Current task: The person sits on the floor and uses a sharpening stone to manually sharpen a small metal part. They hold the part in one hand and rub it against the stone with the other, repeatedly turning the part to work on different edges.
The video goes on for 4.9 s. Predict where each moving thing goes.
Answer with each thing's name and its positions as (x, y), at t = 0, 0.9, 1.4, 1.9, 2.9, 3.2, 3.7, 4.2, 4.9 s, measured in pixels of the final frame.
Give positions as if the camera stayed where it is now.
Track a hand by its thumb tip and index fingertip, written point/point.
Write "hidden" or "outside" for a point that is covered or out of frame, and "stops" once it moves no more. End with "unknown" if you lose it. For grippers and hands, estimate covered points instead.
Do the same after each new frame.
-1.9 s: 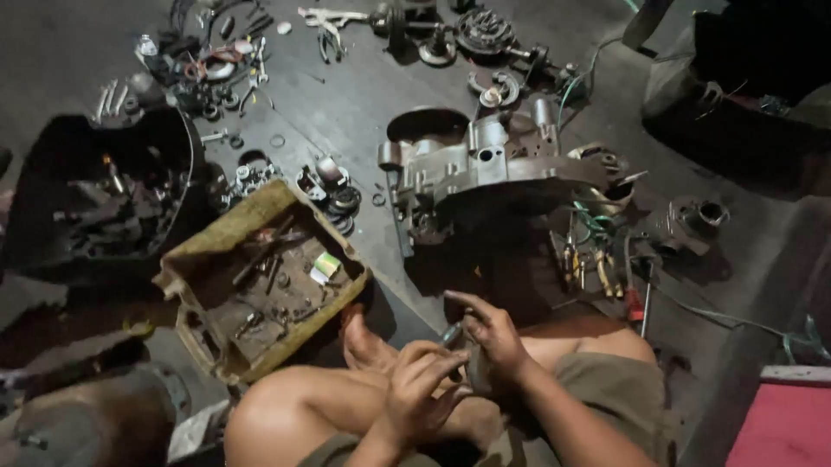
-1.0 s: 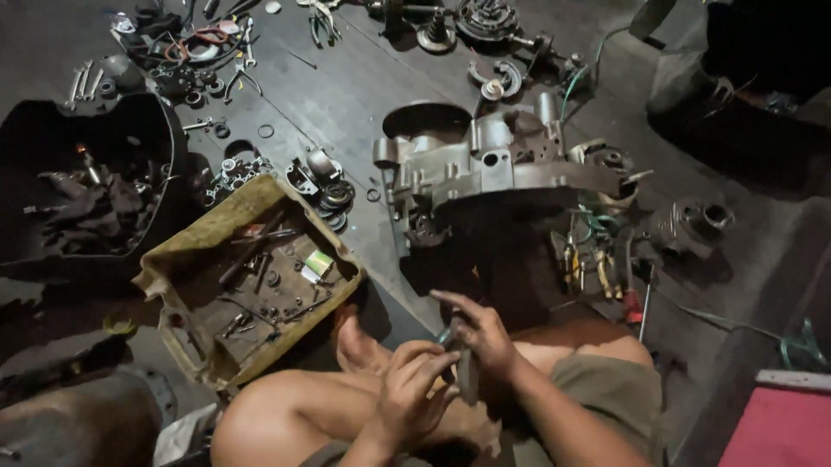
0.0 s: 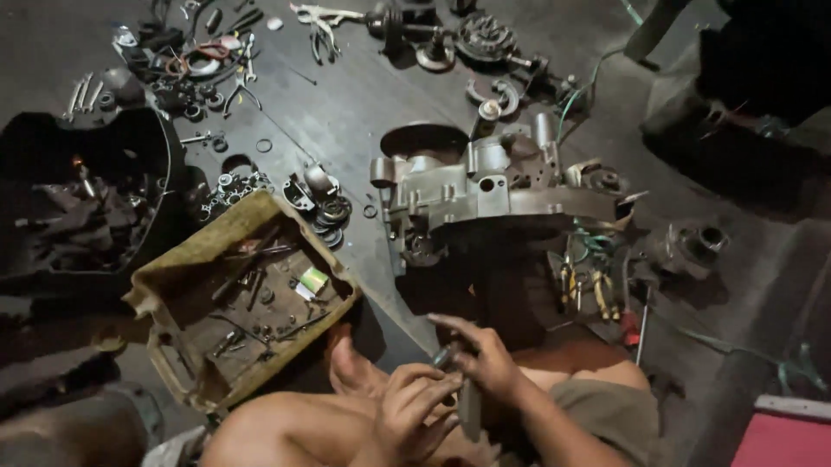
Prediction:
grey sharpening stone: (469, 400) (469, 417) (586, 437) (494, 428) (496, 434) (496, 424) (487, 393) (484, 418) (481, 411)
small thin metal part: (456, 396) (456, 405) (446, 392) hidden hidden hidden (482, 428) hidden hidden
left hand: (463, 413)/(460, 379) (460, 423)/(457, 390) (448, 407)/(439, 371) (487, 449)/(479, 419) (483, 437)/(476, 409) (486, 443)/(483, 417) (481, 432)/(480, 404) (475, 435)/(466, 406) (482, 441)/(469, 406)
right hand: (454, 365)/(432, 320) (451, 370)/(433, 330) (580, 381)/(514, 332) (465, 374)/(447, 344) (465, 387)/(444, 340) (471, 381)/(440, 332) (465, 353)/(439, 310) (456, 368)/(436, 329) (463, 366)/(445, 301)

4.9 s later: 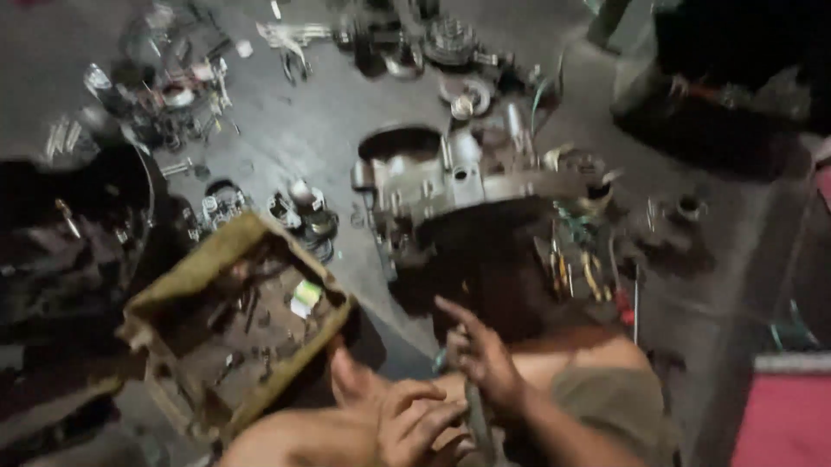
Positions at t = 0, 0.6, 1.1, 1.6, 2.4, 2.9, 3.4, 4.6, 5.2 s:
grey sharpening stone: (476, 409) (480, 430) (486, 427) (489, 415) (492, 402) (487, 403) (485, 409) (498, 333) (505, 348)
small thin metal part: hidden hidden hidden hidden hidden hidden (462, 399) (459, 351) (456, 366)
left hand: (478, 438)/(465, 403) (472, 437)/(465, 414) (476, 428)/(473, 404) (482, 424)/(471, 392) (474, 412)/(475, 385) (478, 420)/(472, 387) (474, 408)/(466, 379) (440, 367)/(420, 342) (458, 375)/(445, 353)
right hand: (458, 365)/(440, 303) (459, 400)/(436, 349) (459, 381)/(436, 339) (473, 377)/(443, 332) (472, 364)/(446, 315) (471, 366)/(442, 314) (474, 364)/(444, 321) (487, 341)/(455, 312) (467, 368)/(462, 361)

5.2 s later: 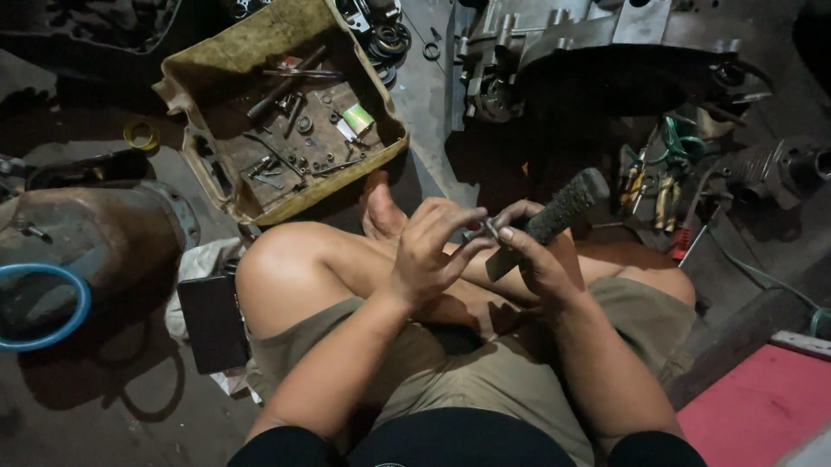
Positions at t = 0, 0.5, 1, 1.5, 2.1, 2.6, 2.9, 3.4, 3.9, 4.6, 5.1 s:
grey sharpening stone: (547, 224) (604, 193) (581, 184) (546, 212) (537, 201) (537, 242) (532, 239) (523, 260) (525, 247) (536, 253) (549, 269)
small thin metal part: (491, 228) (424, 221) hidden hidden (513, 219) (510, 236) (508, 245) (505, 260) (512, 248) (506, 265) (524, 270)
left hand: (493, 237)/(486, 210) (420, 171)/(420, 162) (427, 210)/(424, 210) (469, 224)/(458, 218) (502, 223)/(509, 233) (503, 242)/(504, 257) (500, 243)/(498, 260) (493, 240)/(499, 251) (508, 251)/(507, 251) (513, 260)/(507, 268) (515, 271)/(513, 276)
right hand: (500, 235)/(495, 228) (548, 191)/(558, 175) (535, 204)/(557, 177) (583, 205)/(537, 208) (559, 173)/(525, 170) (552, 208)/(546, 180) (552, 201)/(553, 169) (525, 238)/(542, 185) (530, 223)/(545, 165) (542, 256)/(548, 177) (559, 269)/(579, 186)

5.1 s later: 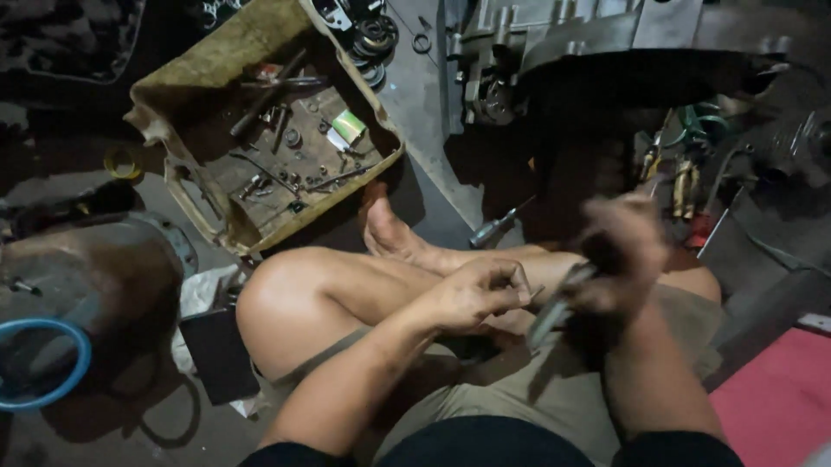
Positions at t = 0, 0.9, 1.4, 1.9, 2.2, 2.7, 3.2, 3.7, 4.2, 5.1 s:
grey sharpening stone: (561, 301) (534, 294) (572, 249) (554, 222) (560, 230) (541, 238) (526, 259) (532, 255) (548, 219) (542, 233)
small thin metal part: (534, 293) (520, 287) (516, 269) (515, 271) (514, 271) (503, 270) (482, 277) (499, 258) (500, 259) (488, 252)
left hand: (523, 298)/(522, 302) (516, 295)/(514, 295) (511, 281)/(514, 278) (509, 278)/(511, 275) (508, 280)/(509, 276) (510, 280)/(505, 272) (503, 282)/(500, 267) (501, 271)/(495, 263) (503, 269)/(497, 260) (488, 266)/(492, 263)
right hand: (572, 302)/(592, 207) (534, 276)/(568, 185) (588, 194)/(612, 142) (567, 188)/(591, 155) (581, 194)/(606, 154) (557, 203)/(576, 159) (535, 215)/(562, 165) (544, 220)/(566, 170) (564, 183)/(584, 152) (552, 207)/(556, 160)

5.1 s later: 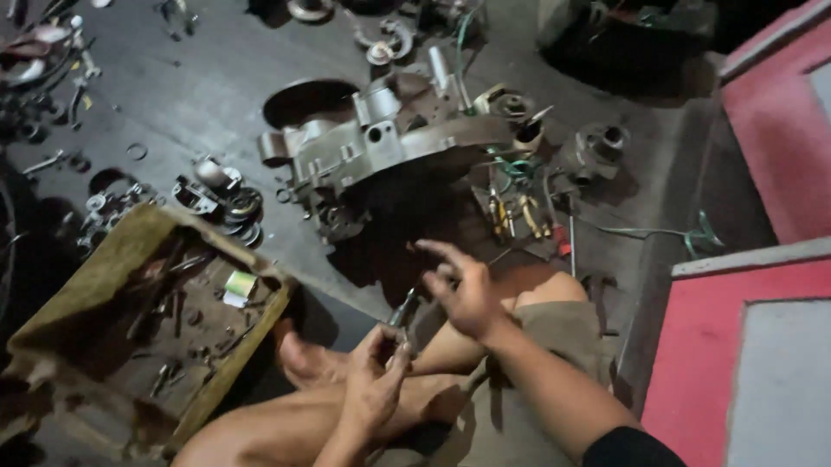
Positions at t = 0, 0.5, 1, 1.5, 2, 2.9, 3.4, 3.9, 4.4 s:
grey sharpening stone: (435, 305) (423, 311) (414, 341) (416, 347) (433, 328) (415, 337) (412, 328) (415, 306) (408, 326)
left hand: (409, 350)/(410, 346) (405, 355)/(406, 347) (403, 368)/(407, 351) (399, 358)/(405, 350) (404, 357)/(406, 354) (401, 357)/(407, 345) (396, 353)/(400, 345) (403, 348)/(402, 345) (413, 353)/(410, 341)
right hand: (432, 282)/(421, 245) (418, 278)/(413, 245) (406, 309)/(394, 261) (407, 314)/(402, 259) (435, 289)/(420, 246) (408, 302)/(402, 257) (411, 286)/(405, 247) (416, 272)/(419, 243) (407, 289)/(404, 253)

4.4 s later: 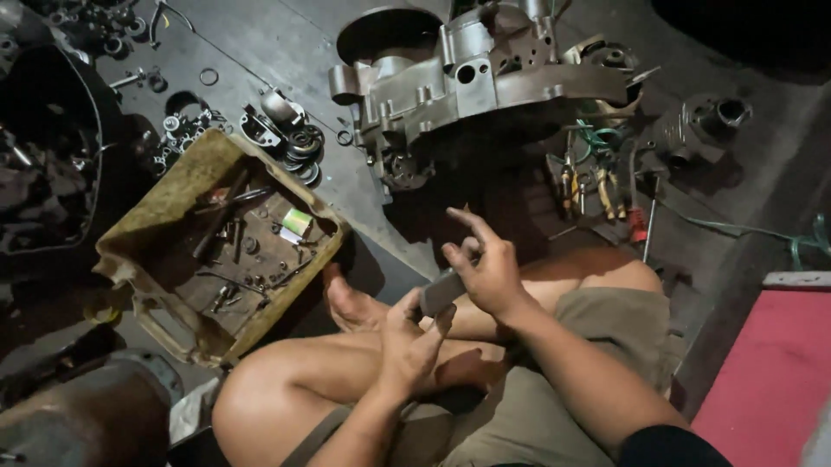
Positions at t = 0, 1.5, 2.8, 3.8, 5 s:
grey sharpening stone: (445, 288) (452, 277) (417, 260) (429, 253) (437, 239)
left hand: (449, 316)/(447, 304) (430, 290)/(434, 309) (415, 285)/(424, 287) (416, 278)/(423, 291) (408, 278)/(416, 288)

